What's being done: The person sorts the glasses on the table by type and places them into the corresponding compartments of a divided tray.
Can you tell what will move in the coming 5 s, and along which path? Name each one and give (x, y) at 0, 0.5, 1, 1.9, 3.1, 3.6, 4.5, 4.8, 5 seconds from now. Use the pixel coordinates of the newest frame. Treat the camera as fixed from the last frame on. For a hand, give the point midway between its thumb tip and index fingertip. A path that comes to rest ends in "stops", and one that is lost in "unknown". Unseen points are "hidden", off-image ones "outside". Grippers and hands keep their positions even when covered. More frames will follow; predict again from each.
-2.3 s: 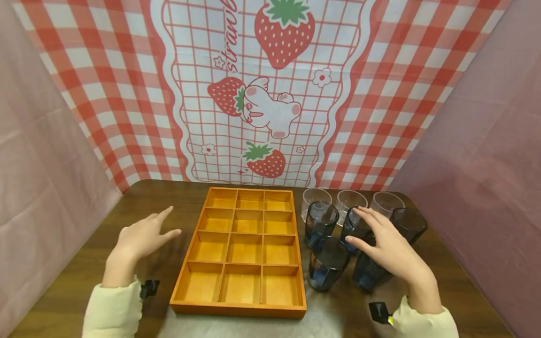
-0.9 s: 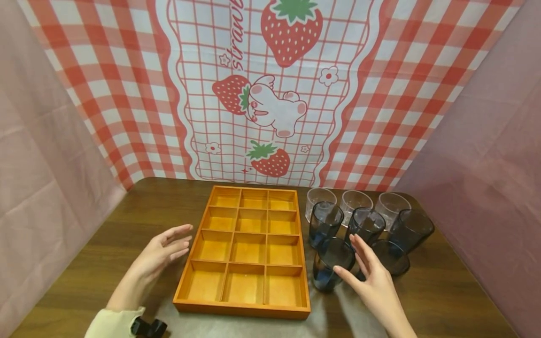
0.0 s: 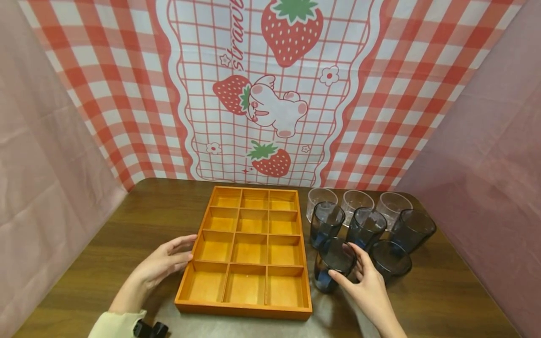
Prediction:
dark blue-gray glass: (333, 264) (333, 264) (333, 264) (333, 264) (275, 222) (244, 206) (225, 200) (225, 203) (223, 205)
right hand: (342, 254) (341, 254) (341, 254) (341, 254) (286, 209) (253, 193) (233, 189) (232, 191) (232, 193)

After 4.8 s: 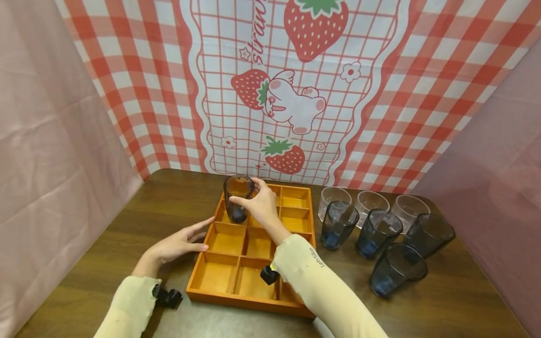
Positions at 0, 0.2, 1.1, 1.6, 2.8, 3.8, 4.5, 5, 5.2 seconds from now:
right hand: (247, 186) (246, 188) (243, 195) (246, 194) (286, 216) (401, 252) (418, 257) (413, 261) (413, 260)

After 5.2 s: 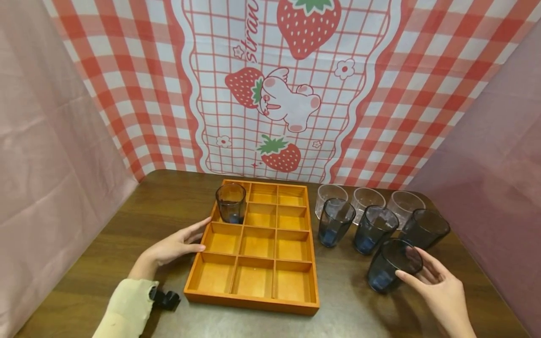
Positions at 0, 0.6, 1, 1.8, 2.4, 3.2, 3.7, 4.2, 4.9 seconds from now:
dark blue-gray glass: (393, 266) (381, 269) (354, 253) (300, 220) (274, 202) (266, 201) (266, 204) stops
right hand: (408, 256) (396, 256) (371, 242) (316, 206) (286, 188) (276, 188) (274, 193) stops

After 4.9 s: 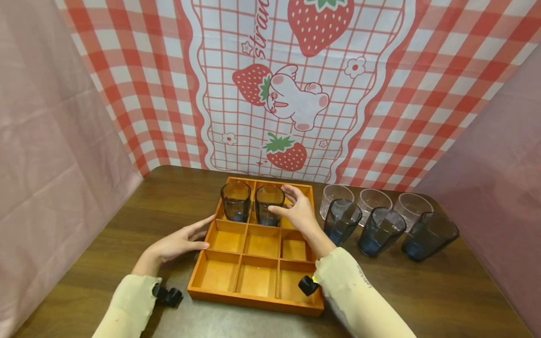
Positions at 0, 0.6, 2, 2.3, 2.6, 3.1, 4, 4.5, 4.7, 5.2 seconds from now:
dark blue-gray glass: (429, 237) (429, 237) (429, 237) (429, 237) (429, 237) (431, 234) (431, 236) (430, 241) (422, 241) (386, 239)
right hand: (281, 195) (302, 197) (376, 213) (414, 213) (449, 218) (447, 230) (448, 231) (446, 234) (439, 234) (400, 229)

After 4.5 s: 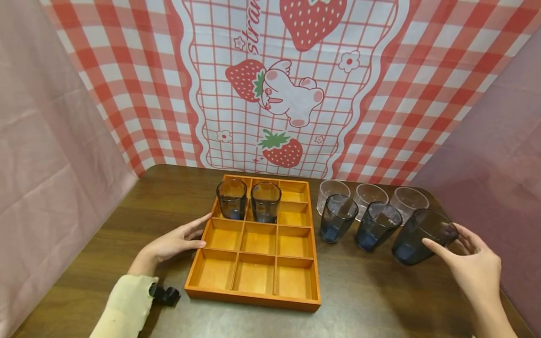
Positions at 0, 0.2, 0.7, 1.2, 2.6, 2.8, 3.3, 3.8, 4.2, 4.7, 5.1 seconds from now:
dark blue-gray glass: (423, 237) (415, 237) (377, 236) (340, 226) (300, 199) (298, 200) stops
right hand: (441, 229) (434, 229) (395, 225) (355, 215) (313, 190) (310, 191) (307, 197) (306, 199) (309, 200) (317, 199) (339, 193)

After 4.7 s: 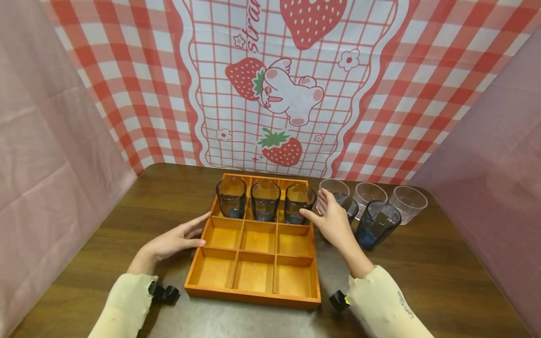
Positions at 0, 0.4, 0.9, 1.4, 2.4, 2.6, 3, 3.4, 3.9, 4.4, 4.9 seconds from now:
dark blue-gray glass: (377, 224) (377, 224) (377, 224) (378, 223) (378, 225) (377, 226) (354, 224) (311, 219) (262, 217) (236, 215) (228, 218)
right hand: (316, 197) (338, 192) (377, 197) (387, 205) (387, 215) (386, 216) (365, 214) (322, 208) (271, 202) (242, 200) (234, 204)

